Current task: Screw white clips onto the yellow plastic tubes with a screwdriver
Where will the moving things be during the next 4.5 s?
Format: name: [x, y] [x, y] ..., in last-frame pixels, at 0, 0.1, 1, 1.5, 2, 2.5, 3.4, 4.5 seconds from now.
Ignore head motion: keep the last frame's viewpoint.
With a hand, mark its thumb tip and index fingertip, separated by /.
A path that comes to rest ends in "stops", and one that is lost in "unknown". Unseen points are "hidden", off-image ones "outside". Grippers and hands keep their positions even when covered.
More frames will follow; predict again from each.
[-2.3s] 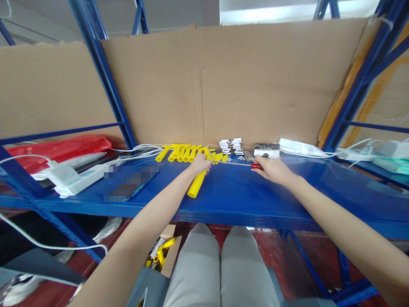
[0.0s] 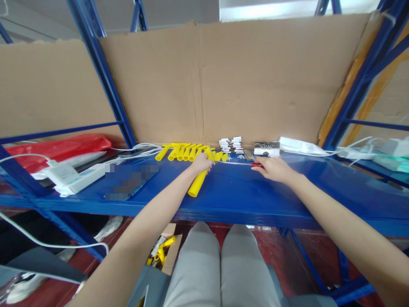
yellow T-shaped plastic tube: [201, 176] [202, 175] [204, 176] [203, 175] [210, 174] [208, 173] [206, 172] [209, 170]
left hand: [214, 164]/[214, 165] [214, 164]/[214, 166] [215, 161]/[217, 160] [216, 161]/[221, 155] [217, 171]/[227, 165] [215, 171]/[224, 165] [215, 170]/[226, 168] [224, 157]/[225, 149]
right hand: [253, 166]/[256, 165] [254, 166]/[257, 166] [243, 160]/[242, 160] [230, 160]/[229, 161] [230, 159]/[229, 160] [228, 160]/[229, 158] [227, 166]/[224, 169] [246, 155]/[242, 156]

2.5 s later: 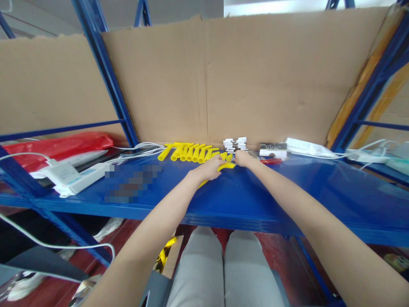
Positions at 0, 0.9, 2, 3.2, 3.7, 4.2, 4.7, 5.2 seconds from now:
left hand: [220, 172]/[229, 166] [220, 172]/[231, 170] [229, 158]/[230, 150] [230, 168]/[230, 163] [230, 169]/[233, 166] [231, 169]/[234, 166] [229, 168]/[233, 163] [228, 167]/[231, 162]
right hand: [233, 161]/[233, 159] [233, 168]/[229, 171] [251, 156]/[248, 158] [233, 157]/[234, 157] [226, 162]/[229, 163] [223, 161]/[230, 162] [239, 134]/[245, 130] [260, 161]/[261, 162]

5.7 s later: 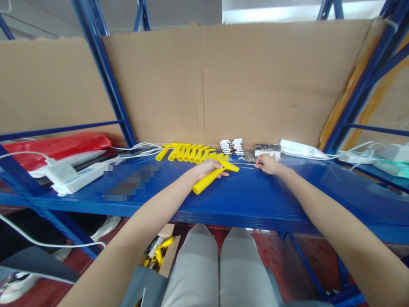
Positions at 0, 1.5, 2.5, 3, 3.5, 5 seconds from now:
yellow T-shaped plastic tube: [210, 177] [209, 176] [206, 170] stops
red-handled screwdriver: [256, 165] [266, 165] stops
left hand: [223, 167]/[225, 162] [220, 166]/[223, 161] [213, 159]/[216, 155] stops
right hand: [256, 165]/[256, 167] [266, 167]/[268, 167] [232, 162]/[232, 164] [233, 161]/[231, 160] [230, 159]/[229, 159] [263, 169]/[265, 168]

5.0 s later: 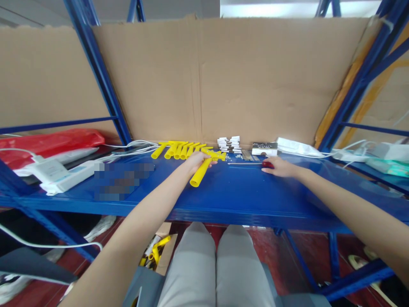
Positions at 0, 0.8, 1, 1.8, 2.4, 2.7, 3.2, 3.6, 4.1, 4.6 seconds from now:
yellow T-shaped plastic tube: [203, 169] [208, 176] [208, 176] [208, 176] [208, 176] [206, 177] [203, 175] stops
red-handled screwdriver: [263, 164] [266, 157] [264, 156] [261, 157] [261, 153] [261, 152] [256, 160] [256, 162] stops
left hand: [211, 157]/[213, 152] [221, 166]/[222, 160] [223, 166]/[223, 160] [223, 166]/[221, 159] [221, 164]/[220, 156] [218, 164]/[219, 155] [213, 163]/[214, 155] stops
right hand: [260, 167]/[262, 166] [267, 159]/[267, 160] [264, 159]/[264, 160] [262, 159]/[262, 160] [262, 155]/[262, 157] [261, 153]/[262, 155] [255, 163]/[257, 162] [259, 162]/[260, 163] [258, 163]/[258, 162] [255, 165]/[255, 166]

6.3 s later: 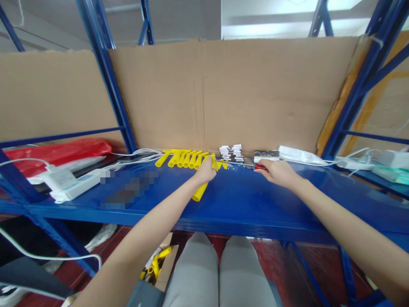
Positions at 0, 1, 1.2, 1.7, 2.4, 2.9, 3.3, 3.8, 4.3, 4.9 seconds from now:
right hand: [256, 168]/[258, 168] [257, 173]/[260, 176] [254, 174]/[263, 178] [252, 174]/[267, 176] [257, 164]/[262, 164] [258, 167]/[259, 163] [257, 166]/[260, 166] [257, 163]/[259, 164] [256, 166]/[260, 169] [253, 165]/[258, 165]

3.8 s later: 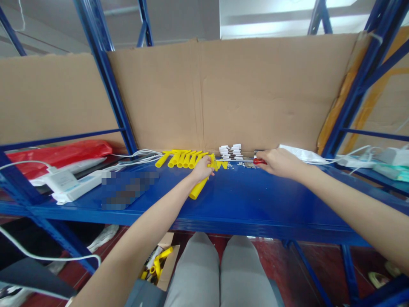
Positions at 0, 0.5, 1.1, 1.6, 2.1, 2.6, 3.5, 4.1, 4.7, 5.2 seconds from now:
right hand: [257, 163]/[259, 163] [256, 166]/[260, 168] [253, 165]/[258, 164] [252, 169]/[258, 173] [250, 169]/[260, 175] [251, 166]/[259, 173] [247, 167]/[257, 174] [255, 166]/[257, 167] [253, 170]/[261, 175] [253, 170]/[261, 174]

